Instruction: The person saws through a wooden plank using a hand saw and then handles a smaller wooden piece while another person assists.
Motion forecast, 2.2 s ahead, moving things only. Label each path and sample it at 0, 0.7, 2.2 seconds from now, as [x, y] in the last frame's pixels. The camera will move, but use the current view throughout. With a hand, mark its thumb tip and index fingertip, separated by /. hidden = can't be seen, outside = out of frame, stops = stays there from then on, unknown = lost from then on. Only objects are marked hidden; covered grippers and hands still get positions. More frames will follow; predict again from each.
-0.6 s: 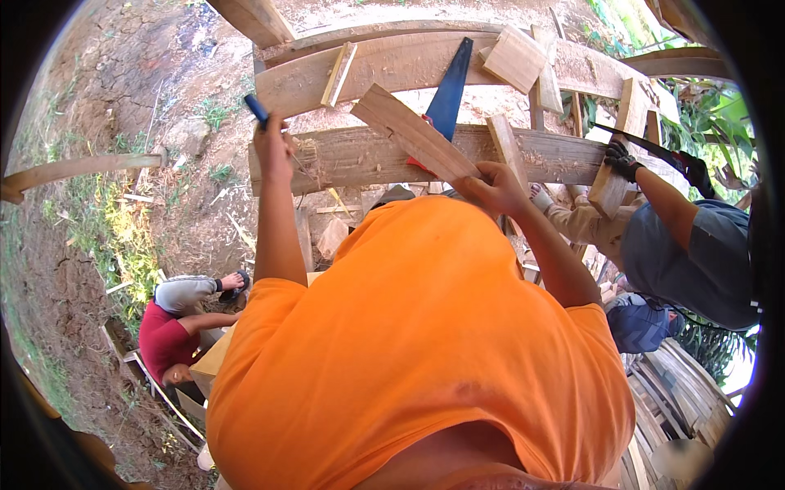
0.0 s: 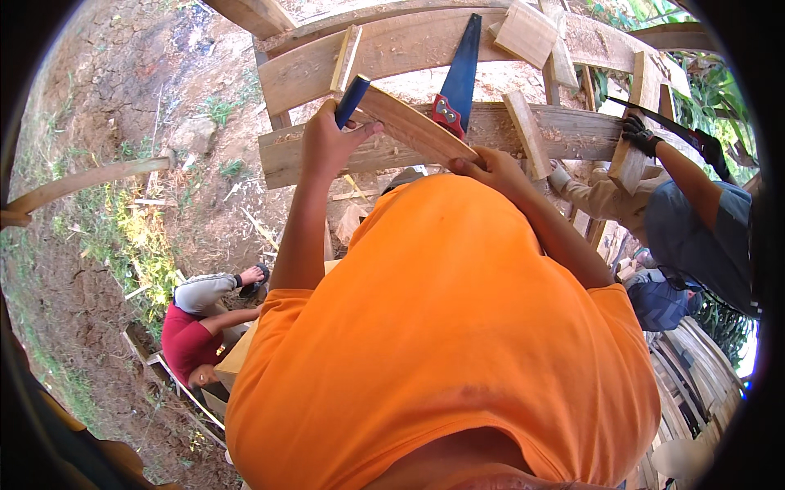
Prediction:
flat wooden slat: [415, 127] [434, 108] [428, 111]
blue marker: [351, 99] [361, 137] [354, 104]
left hand: [381, 126]/[346, 123] [369, 142]/[356, 145] [375, 105]/[378, 105]
right hand: [456, 165]/[463, 164] [462, 147]/[468, 158] [475, 130]/[465, 147]

